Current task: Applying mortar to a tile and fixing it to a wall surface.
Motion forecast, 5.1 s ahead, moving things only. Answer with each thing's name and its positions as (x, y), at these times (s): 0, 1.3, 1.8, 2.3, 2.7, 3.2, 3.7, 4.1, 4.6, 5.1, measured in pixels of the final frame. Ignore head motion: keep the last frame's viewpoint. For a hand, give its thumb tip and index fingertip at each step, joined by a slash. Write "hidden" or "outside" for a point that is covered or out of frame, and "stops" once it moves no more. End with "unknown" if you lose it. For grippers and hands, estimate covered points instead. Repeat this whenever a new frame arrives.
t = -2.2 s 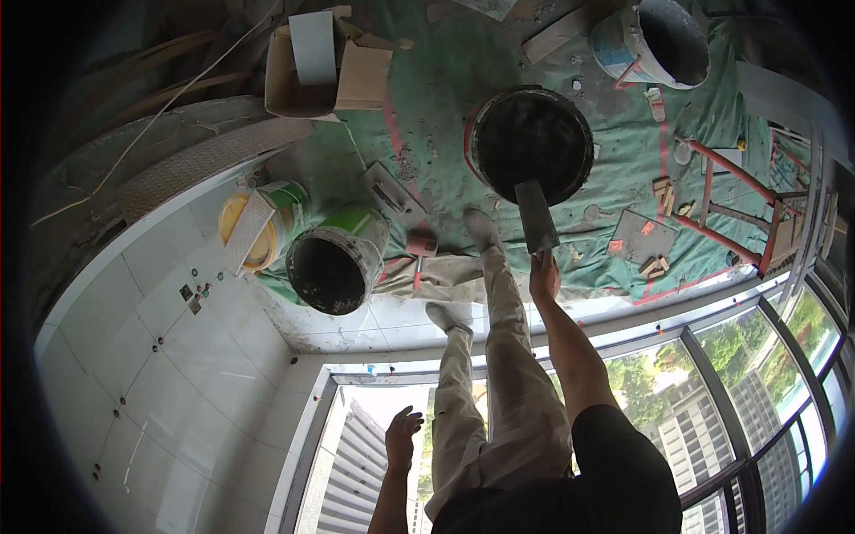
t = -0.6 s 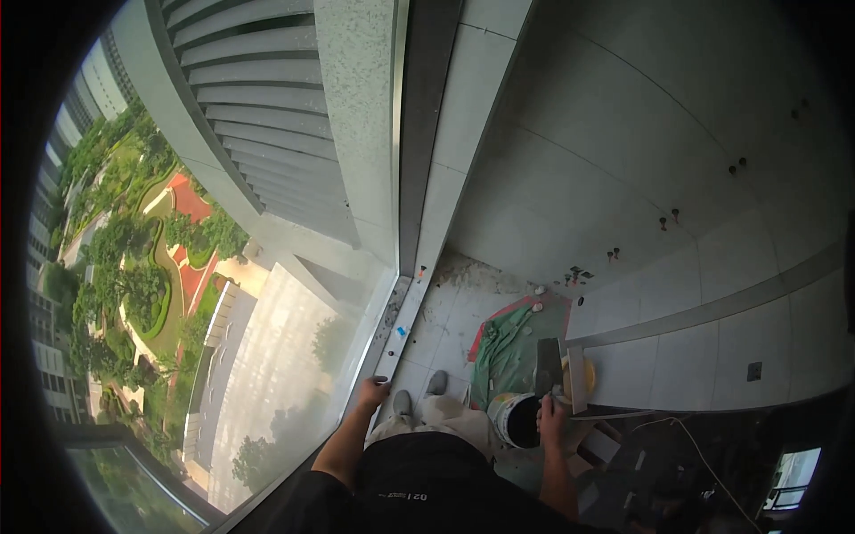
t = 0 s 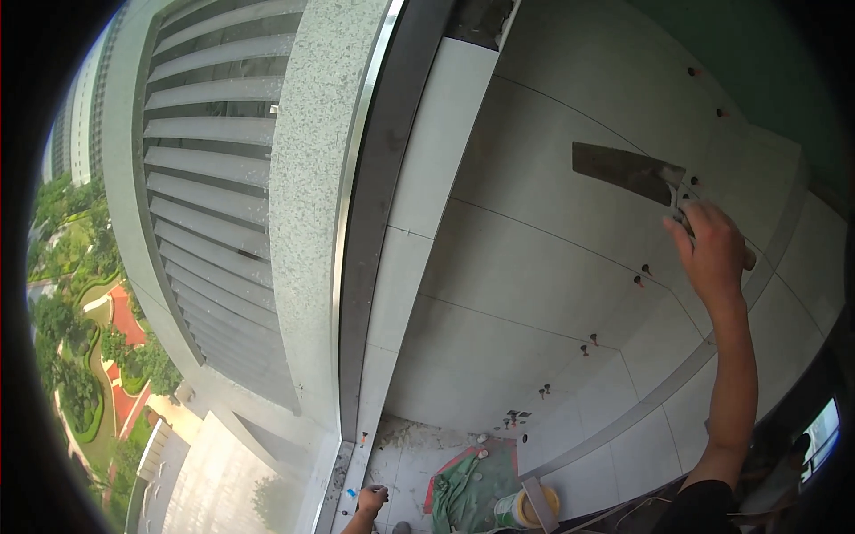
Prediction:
steel mortar trowel: (641, 178) hidden hidden hidden hidden hidden (670, 66) (680, 298) (665, 355) (650, 351)
left hand: (385, 488)/(384, 489) (377, 481)/(375, 481) (369, 478)/(371, 484) (373, 479)/(375, 483) (369, 484)/(371, 486) (370, 485)/(372, 487) (400, 432)/(398, 432) (471, 106)/(477, 94) (488, 67)/(491, 47) (467, 33)/(473, 19)
right hand: (667, 223)/(682, 221) (529, 15)/(536, 3) (518, 22)/(523, 9) (524, 20)/(531, 11) (515, 10)/(522, 2) outside (700, 127)/(717, 125) (677, 353)/(691, 347) (659, 398)/(672, 392) (646, 394)/(656, 390)

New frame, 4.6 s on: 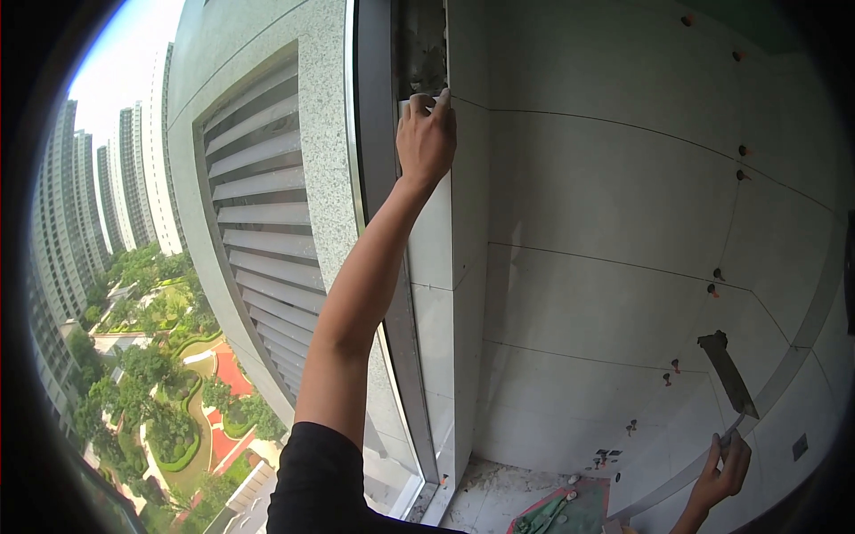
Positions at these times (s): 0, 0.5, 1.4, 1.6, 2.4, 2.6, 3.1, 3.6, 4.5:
steel mortar trowel: (731, 383) (713, 381) (711, 393) (717, 417) hidden hidden hidden hidden hidden
left hand: (451, 113)/(447, 91) (416, 89)/(417, 73) (406, 83)/(391, 26) (411, 54)/(399, 11) outside (456, 522)/(453, 529) outside outside outside
right hand: (722, 439)/(737, 431) (707, 435)/(720, 428) (702, 447)/(716, 439) (706, 468)/(721, 462) unknown

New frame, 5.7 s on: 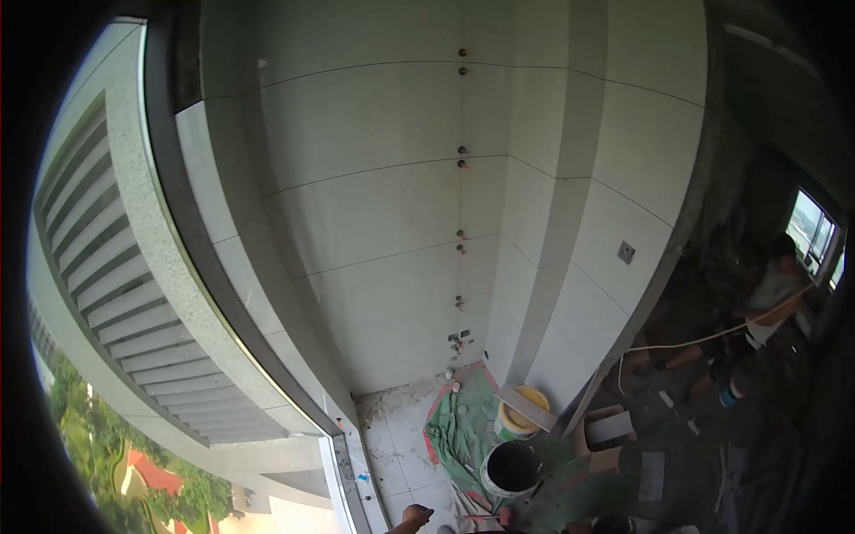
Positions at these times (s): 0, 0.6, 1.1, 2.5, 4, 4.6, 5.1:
long narrow tile with textured back: (526, 407) (526, 407) (526, 407) (535, 473) (511, 476) outside outside
left hand: (438, 513)/(432, 510) (473, 520)/(465, 524) outside (528, 455)/(543, 453) (547, 459)/(578, 457) (553, 513)/(557, 520) (576, 530)/outside
right hand: (564, 520)/(567, 520) (573, 527)/(571, 531) (563, 472)/(555, 481) (577, 510)/(568, 517) outside outside outside

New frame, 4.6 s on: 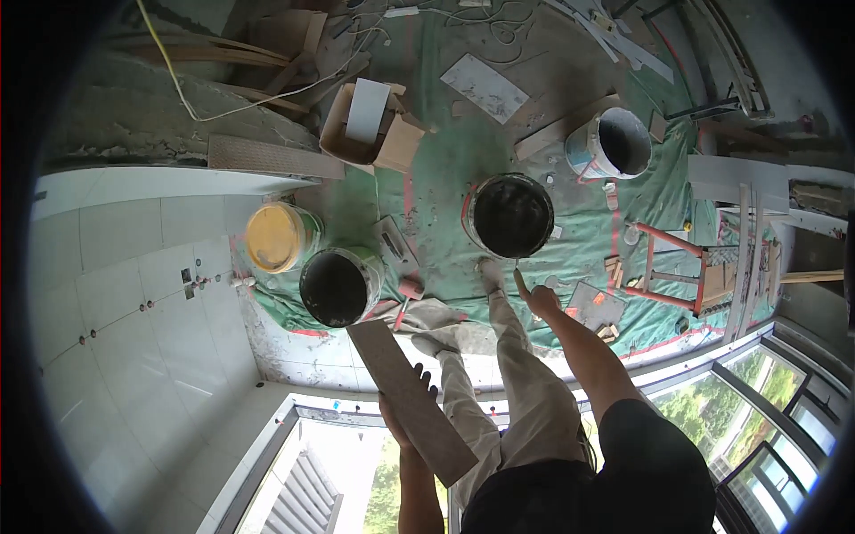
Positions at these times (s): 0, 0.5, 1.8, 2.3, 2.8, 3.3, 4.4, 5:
steel mortar trowel: (516, 264) (530, 260) (559, 281) (550, 276) (519, 245) (540, 291) (535, 237) (521, 224)
long narrow tile with textured back: (410, 400) (473, 375) (384, 410) (428, 411) (464, 335) (435, 325) (443, 316) (446, 298)
left hand: (378, 396)/(402, 369) (434, 361)/(464, 341) (328, 437)/(344, 407) (377, 406)/(407, 375) (447, 342)/(467, 326) (413, 328)/(433, 313) (426, 332)/(445, 323) (435, 307)/(456, 295)
right hand: (519, 289)/(533, 299) (530, 283)/(534, 277) (567, 301)/(568, 311) (555, 286)/(558, 298) (533, 258)/(534, 274) (551, 305)/(554, 320) (551, 277)/(559, 272) (534, 242)/(544, 241)

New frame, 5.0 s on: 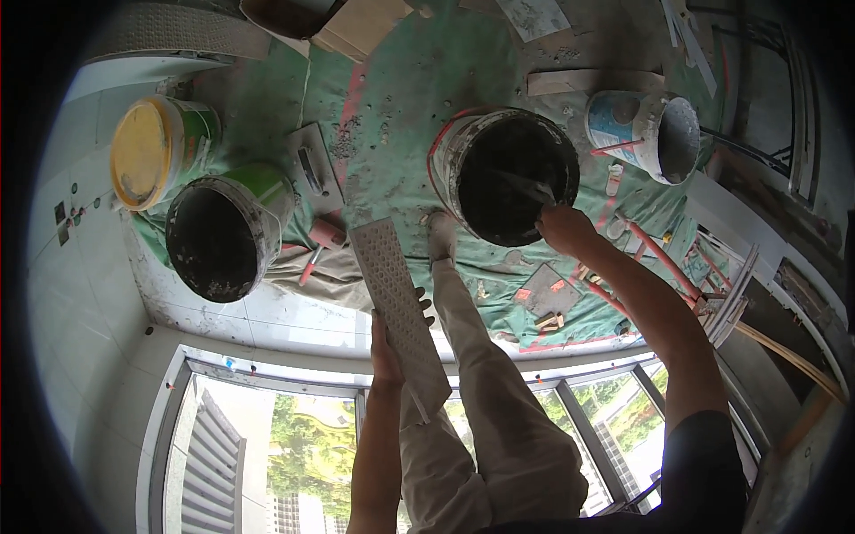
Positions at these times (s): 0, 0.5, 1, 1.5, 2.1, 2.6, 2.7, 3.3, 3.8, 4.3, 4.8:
steel mortar trowel: (529, 188) (525, 209) (633, 280) (576, 210) (513, 191) (577, 234) (624, 287) (549, 240) (524, 170) (522, 195) (596, 328)
long narrow tile with textured back: (399, 318) (420, 293) (460, 258) (446, 263) (388, 280) (420, 237) (423, 227) (419, 255) (392, 293) (401, 276) (408, 227)
left hand: (373, 307)/(408, 285) (389, 287)/(418, 270) (418, 246)/(465, 228) (402, 248)/(444, 233) (352, 276)/(390, 254) (370, 222)/(423, 203) (376, 212)/(436, 193) (373, 244)/(419, 223) (353, 288)/(394, 264) (362, 271)/(400, 246) (358, 216)/(402, 184)
right hand: (541, 223)/(554, 226) (526, 233)/(537, 253) (541, 351)/(539, 331) (572, 272)/(580, 263) (500, 207)/(505, 218) (560, 316)/(550, 310) (536, 359)/(536, 342) (546, 302)/(551, 298) (535, 203)/(541, 204) (517, 214)/(525, 231) (527, 382)/(535, 365)

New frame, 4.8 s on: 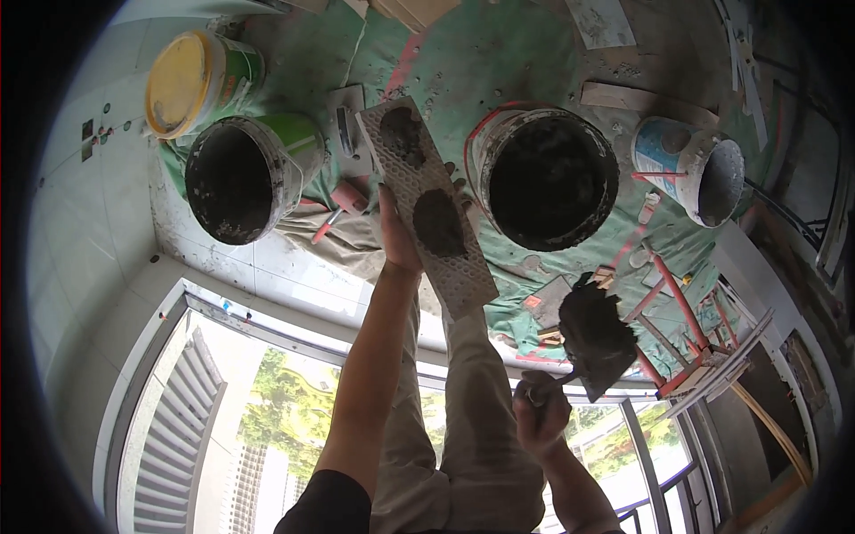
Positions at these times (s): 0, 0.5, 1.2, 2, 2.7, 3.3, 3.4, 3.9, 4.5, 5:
steel mortar trowel: (598, 352) (564, 266) (587, 336) hidden hidden hidden hidden hidden hidden hidden
long narrow tile with textured back: (429, 206) (435, 229) (448, 393) hidden hidden hidden hidden hidden hidden hidden
left hand: (380, 184)/(432, 161) (382, 199)/(430, 180) (369, 347)/(464, 316) unknown
right hand: (516, 393)/(528, 376) (539, 311)/(545, 304) (564, 370)/(570, 373) unknown

